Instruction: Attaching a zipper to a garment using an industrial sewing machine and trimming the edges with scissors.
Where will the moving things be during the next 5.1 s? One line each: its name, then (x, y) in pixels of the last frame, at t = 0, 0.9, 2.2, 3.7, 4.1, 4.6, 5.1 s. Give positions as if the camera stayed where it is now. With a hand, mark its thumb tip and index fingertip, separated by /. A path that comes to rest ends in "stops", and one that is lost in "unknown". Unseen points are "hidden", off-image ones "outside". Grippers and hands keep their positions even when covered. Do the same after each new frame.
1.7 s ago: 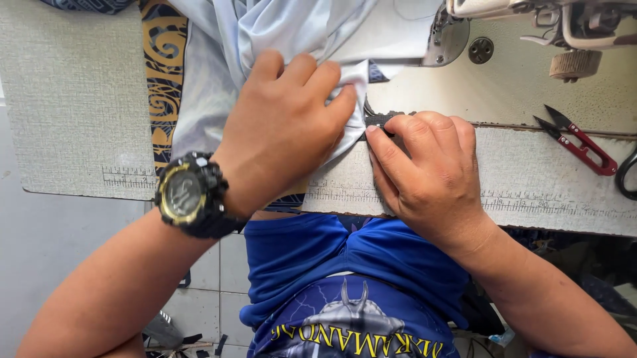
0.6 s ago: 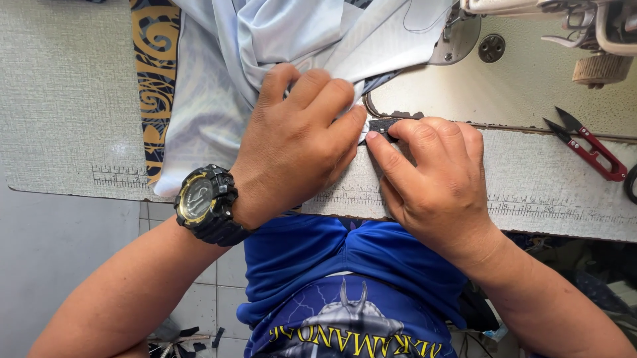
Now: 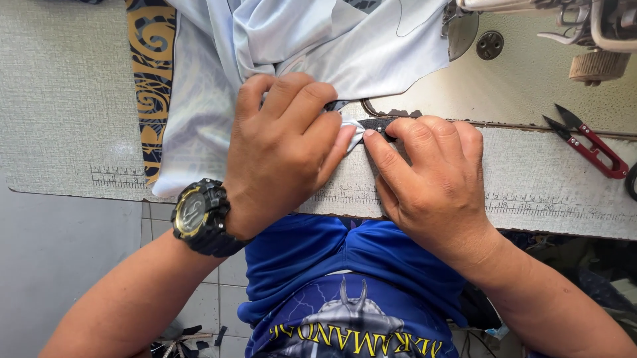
light blue garment with patterned trim: (254, 70) (276, 31) (281, 12) (258, 24) (255, 26) (253, 25) (258, 15)
black zipper: (376, 125) (452, 65) (451, 53) (442, 56) (438, 57) (435, 56) (444, 55)
left hand: (353, 121)/(332, 127) (428, 31)/(409, 42) (433, 51)/(425, 56) (401, 51)/(397, 63) (398, 51)/(388, 70) (398, 51)/(386, 72) (412, 56)/(400, 66)
right hand: (379, 152)/(371, 134) (451, 115)/(440, 78) (474, 95)/(452, 62) (485, 13)/outside (457, 38)/(464, 20) (454, 39)/(457, 41) (483, 48)/(483, 63)

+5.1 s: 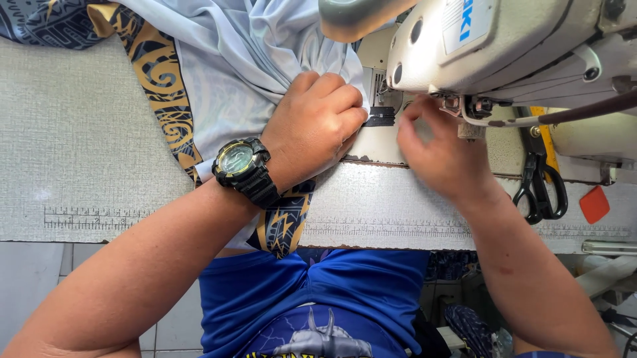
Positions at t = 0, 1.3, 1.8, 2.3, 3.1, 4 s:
light blue garment with patterned trim: (239, 80) (242, 70) (248, 71) stops
left hand: (358, 116)/(350, 123) (360, 120)/(353, 122) (366, 114)/(360, 119) (372, 107)/(368, 109) (374, 98)/(370, 101) (372, 97)/(368, 99)
right hand: (405, 113)/(407, 123) (419, 116)/(411, 115) (394, 131)/(382, 116) (410, 131)/(392, 107) (411, 127)/(396, 102) (410, 129)/(394, 102)

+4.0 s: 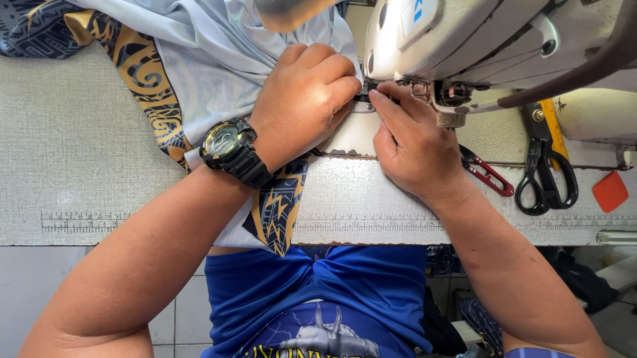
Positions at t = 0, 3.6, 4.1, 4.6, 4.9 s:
light blue garment with patterned trim: (224, 70) (211, 65) (186, 65) (95, 103) (96, 115)
black zipper: (363, 98) (349, 82) (286, 99) (216, 117) (198, 141)
red thread snips: (486, 172) (486, 172) (486, 172) (477, 162) (429, 170)
left hand: (350, 88)/(346, 91) (326, 77)/(328, 86) (282, 41)/(284, 37) (213, 132)/(199, 113) (208, 162)/(197, 146)

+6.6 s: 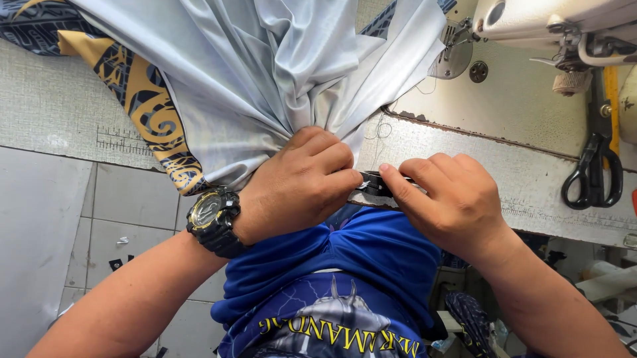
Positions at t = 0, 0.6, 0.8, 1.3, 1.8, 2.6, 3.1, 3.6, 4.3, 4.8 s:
light blue garment with patterned trim: (254, 89) (264, 91) (279, 83) (309, 84) (342, 75) (339, 55) (392, 59) (348, 77) (310, 86) (331, 62)
black zipper: (372, 183) (385, 185) (393, 170) (393, 170) (419, 121) (432, 143) (416, 170) (412, 164) (402, 167) (405, 142)
red thread snips: (393, 182) (479, 136) (534, 156) stops
left hand: (357, 179)/(341, 185) (360, 186)/(355, 184) (345, 173)/(337, 136) (354, 68)/outside unknown
right hand: (398, 175)/(384, 170) (476, 142)/(484, 123) (425, 171)/(429, 159) (441, 169)/(463, 137) (395, 159)/(386, 140) (406, 169)/(424, 151) (401, 190)/(415, 183) (398, 194)/(416, 176) (397, 192)/(412, 179) (399, 173)/(420, 159)

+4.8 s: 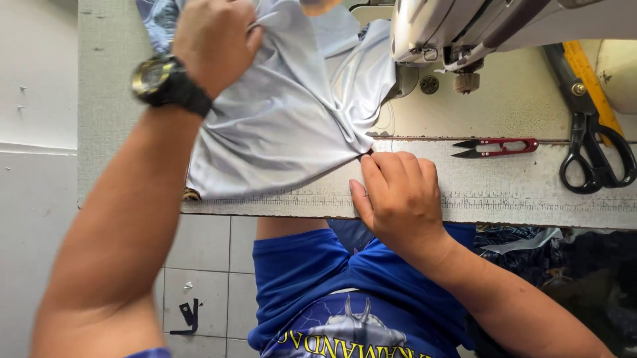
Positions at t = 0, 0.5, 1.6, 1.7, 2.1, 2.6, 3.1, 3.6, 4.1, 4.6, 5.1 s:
light blue garment with patterned trim: (279, 104) (254, 103) (227, 107) (222, 108) (217, 111) (205, 111) (192, 114) (188, 118) (173, 124) (190, 115) (204, 121)
black zipper: (366, 154) (346, 172) (325, 177) stops
left hand: (261, 33)/(243, 32) (295, 142)/(257, 89) (339, 77)/(338, 39) (342, 66)/(344, 30) (302, 50)/(294, 49) (238, 120)/(226, 124) (241, 121)/(230, 126) (243, 119)/(233, 124) (227, 123)/(216, 132) (214, 106)/(203, 110) (248, 157)/(251, 155)
right hand: (353, 180)/(366, 165) (347, 183)/(353, 157) (387, 109)/(391, 118) (382, 112)/(387, 120) (418, 85)/(436, 86) (392, 102)/(393, 110) (394, 106)/(394, 103) (394, 89)/(389, 95) (400, 104)/(407, 99) (308, 194)/(306, 175) (317, 197)/(318, 179)

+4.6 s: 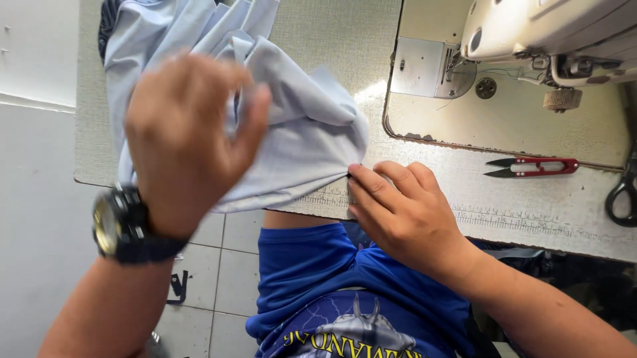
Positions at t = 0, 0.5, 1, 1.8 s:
light blue garment with patterned trim: (234, 104) (242, 110) (253, 122) (300, 109)
black zipper: (350, 175) (353, 178) (355, 176) (388, 190)
left hand: (264, 97)/(251, 100) (286, 155)/(290, 153) (309, 205)/(291, 203) (347, 124)/(321, 64)
right hand: (349, 203)/(350, 182) (360, 207)/(362, 188) (362, 210)/(365, 190) (380, 228)/(396, 205)

